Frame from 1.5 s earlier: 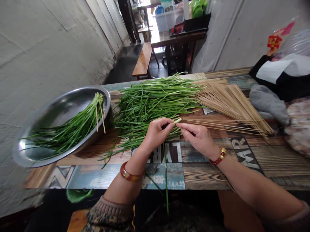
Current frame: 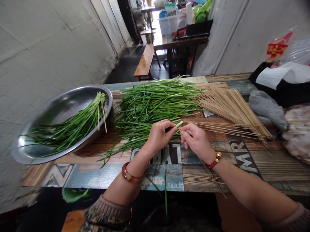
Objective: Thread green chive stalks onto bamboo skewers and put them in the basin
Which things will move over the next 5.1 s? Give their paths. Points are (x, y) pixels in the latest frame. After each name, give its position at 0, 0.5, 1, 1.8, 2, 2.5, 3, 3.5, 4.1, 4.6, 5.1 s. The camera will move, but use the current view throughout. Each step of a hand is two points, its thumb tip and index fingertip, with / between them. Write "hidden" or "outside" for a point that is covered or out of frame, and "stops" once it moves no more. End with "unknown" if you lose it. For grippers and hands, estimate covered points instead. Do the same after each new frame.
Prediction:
small bunch of green chives: (148, 137) (149, 140) (146, 139) (149, 140) (150, 142) stops
left hand: (177, 128)/(177, 131) (178, 130)/(179, 134) (175, 126)/(177, 128) (178, 129)/(180, 132) (174, 127)/(177, 127) (171, 124)/(173, 125) (173, 130)/(172, 128) (173, 126)/(173, 126) (177, 127)/(178, 128) stops
right hand: (180, 131)/(181, 132) (179, 130)/(181, 132) (179, 132)/(179, 134) (180, 129)/(181, 135) (181, 131)/(182, 136) (181, 131)/(181, 132) (180, 134)/(181, 134) (181, 130)/(181, 130) (181, 131)/(177, 128) stops

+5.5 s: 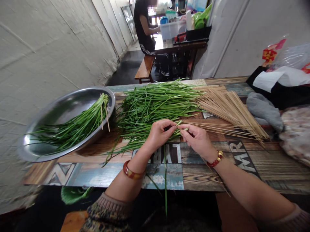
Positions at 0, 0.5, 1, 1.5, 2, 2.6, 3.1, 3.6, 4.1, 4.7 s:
bamboo skewer: (204, 162) (204, 162) (205, 162) (205, 161) (204, 162) (206, 164) (210, 171) (211, 173) (209, 173) (198, 157)
small bunch of green chives: (152, 142) (148, 145) (148, 143) (149, 143) (149, 144) (153, 145) (157, 148) (157, 151) (154, 152) (148, 147)
left hand: (177, 127)/(179, 129) (174, 126)/(177, 128) (174, 127)/(175, 129) (178, 130)/(178, 134) (180, 133)/(180, 136) (172, 128)/(176, 128) (175, 137)/(176, 135) (175, 141)/(176, 140) (172, 138)/(173, 139) (171, 128)/(169, 128)
right hand: (180, 131)/(176, 129) (180, 130)/(176, 130) (180, 130)/(177, 129) (180, 130)/(179, 126) (180, 130)/(180, 130) (182, 138)/(182, 136) (183, 144)/(182, 142) (183, 146)/(182, 144) (181, 144)/(181, 142) (177, 136)/(179, 133)

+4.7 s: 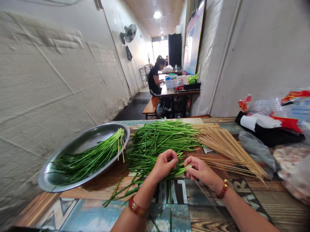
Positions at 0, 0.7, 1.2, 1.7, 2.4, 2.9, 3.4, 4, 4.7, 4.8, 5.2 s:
bamboo skewer: (205, 195) (207, 198) (213, 197) (213, 196) (210, 194) (207, 194) (206, 192) (210, 196) stops
left hand: (178, 161)/(177, 161) (180, 161)/(179, 162) (183, 160)/(181, 161) (184, 161)/(181, 162) stops

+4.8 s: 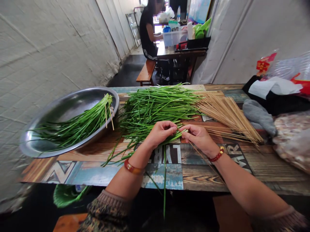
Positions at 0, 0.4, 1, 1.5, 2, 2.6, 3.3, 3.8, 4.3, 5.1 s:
bamboo skewer: (202, 158) (202, 157) (201, 157) (199, 156) (197, 154) (198, 156) (199, 162) (212, 169) (207, 170) (200, 169)
small bunch of green chives: (155, 144) (154, 144) (155, 145) (151, 146) (149, 143) (146, 138) (150, 144) (161, 149) (156, 154) (153, 144)
left hand: (179, 129)/(178, 131) (179, 128)/(177, 131) (179, 130)/(177, 134) (179, 132)/(177, 136) (181, 134)/(178, 140) (178, 129)/(170, 135) (179, 132)/(179, 137) (166, 119)/(169, 121) (174, 140)/(172, 128) (168, 124)/(169, 124)
right hand: (181, 134)/(178, 132) (180, 134)/(178, 132) (180, 134)/(178, 126) (178, 133)/(178, 131) (177, 131)/(177, 129) (178, 131)/(178, 136) (179, 133)/(181, 140) (186, 143)/(190, 148) (182, 155)/(189, 158) (179, 140)/(183, 144)

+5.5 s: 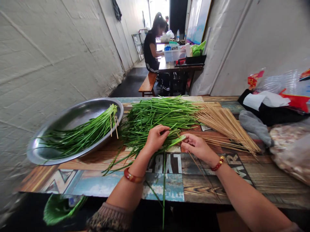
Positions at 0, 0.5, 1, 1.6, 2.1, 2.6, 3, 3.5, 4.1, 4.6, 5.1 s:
bamboo skewer: (201, 171) (205, 172) (204, 169) (204, 169) (204, 169) (205, 169) (204, 169) (203, 171) (206, 176) (206, 176) (207, 173)
left hand: (168, 132)/(171, 130) (176, 135)/(178, 134) (179, 136)/(179, 137) (179, 136)/(179, 138) (178, 136)/(179, 136) (178, 137)/(180, 138) (180, 138)/(181, 140) (183, 143)/(181, 149) (173, 136)/(173, 137) (170, 136)/(172, 137) (172, 134)/(173, 134)
right hand: (181, 144)/(180, 143) (182, 142)/(179, 139) (183, 141)/(178, 138) (183, 141)/(178, 138) (183, 141)/(179, 138) (183, 141)/(182, 133) (182, 142)/(182, 137) (181, 143)/(182, 140) (181, 144)/(182, 145) (181, 145)/(182, 145) (182, 142)/(184, 141)

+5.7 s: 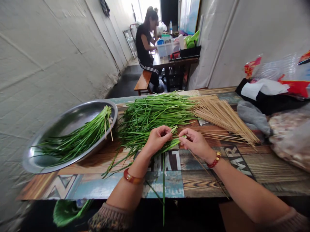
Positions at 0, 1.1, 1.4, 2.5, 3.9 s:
right hand: (179, 139)/(179, 138) (178, 140)/(176, 138) (178, 139)/(176, 137) (178, 139)/(176, 132) (179, 138)/(177, 136)

